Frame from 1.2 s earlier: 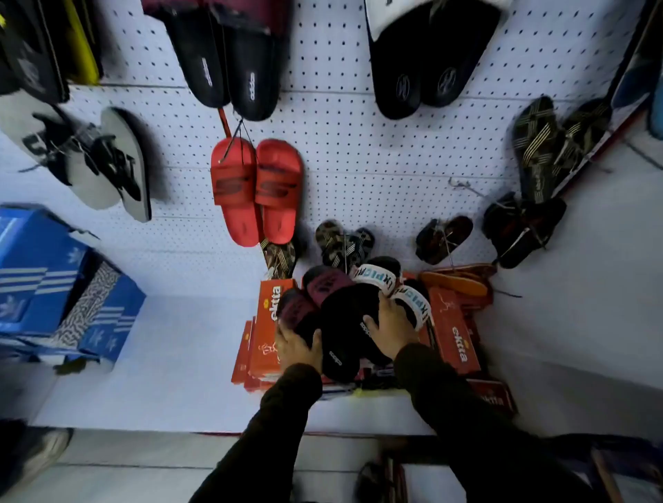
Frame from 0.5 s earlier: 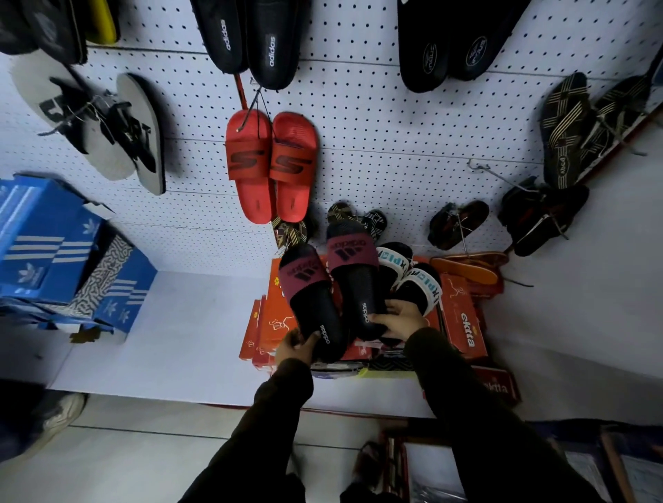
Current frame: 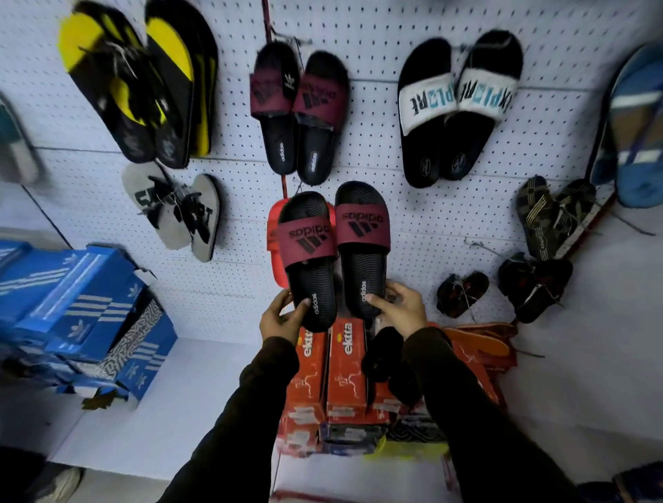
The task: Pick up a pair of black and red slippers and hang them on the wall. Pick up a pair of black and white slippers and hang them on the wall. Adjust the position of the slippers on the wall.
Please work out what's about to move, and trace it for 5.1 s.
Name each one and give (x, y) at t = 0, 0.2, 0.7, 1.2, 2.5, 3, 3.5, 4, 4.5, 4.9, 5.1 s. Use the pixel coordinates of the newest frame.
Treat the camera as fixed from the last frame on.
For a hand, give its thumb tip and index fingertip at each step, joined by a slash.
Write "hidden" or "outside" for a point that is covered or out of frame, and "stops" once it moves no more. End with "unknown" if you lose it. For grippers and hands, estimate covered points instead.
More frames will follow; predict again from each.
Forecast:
pair of black and maroon Adidas slippers: (335, 255) (320, 205) (279, 76) (285, 130) stops
pair of black and white Explore slippers: (394, 361) (394, 361) (394, 361) (394, 361) (410, 346) (416, 345) (441, 277) (491, 160) (502, 90) (476, 124) (488, 108)
left hand: (308, 303)/(294, 290) (288, 258)/(272, 243) (235, 135)/(215, 121) (252, 170)/(241, 161) (376, 358)/(364, 347) (381, 366)/(374, 365) (395, 321)/(384, 313) (418, 225)/(398, 214) (432, 156)/(414, 152) (423, 183)/(409, 176) (439, 133)/(421, 105)
right hand: (369, 302)/(376, 288) (355, 254)/(363, 239) (324, 144)/(339, 131) (315, 179)/(328, 171) (413, 387)/(417, 390) (422, 392)/(422, 385) (452, 335)/(460, 317) (499, 234)/(515, 215) (512, 169)/(521, 152) (493, 177)/(503, 167) (518, 127)/(546, 96)

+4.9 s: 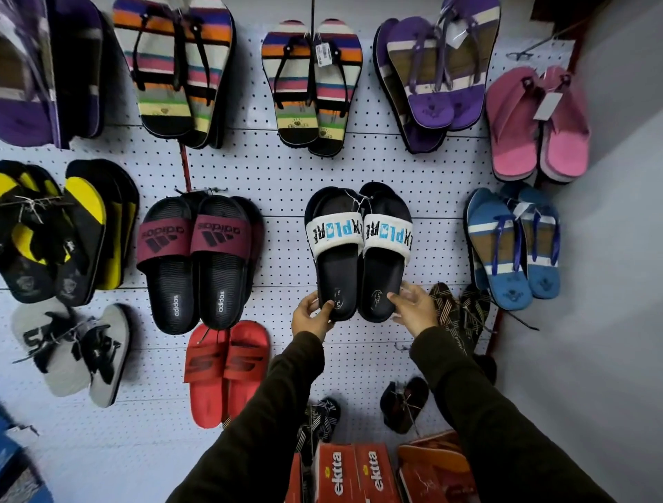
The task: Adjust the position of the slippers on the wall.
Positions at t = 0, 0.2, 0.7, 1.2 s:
pair of black and white Explore slippers: (360, 254) (358, 247) (352, 243) (336, 241)
left hand: (331, 302)/(320, 295) (331, 263)/(314, 240) (356, 257)/(344, 227) (265, 248)/(259, 221)
right hand: (390, 293)/(400, 283) (395, 254)/(412, 230) (375, 254)/(386, 230) (312, 247)/(322, 224)

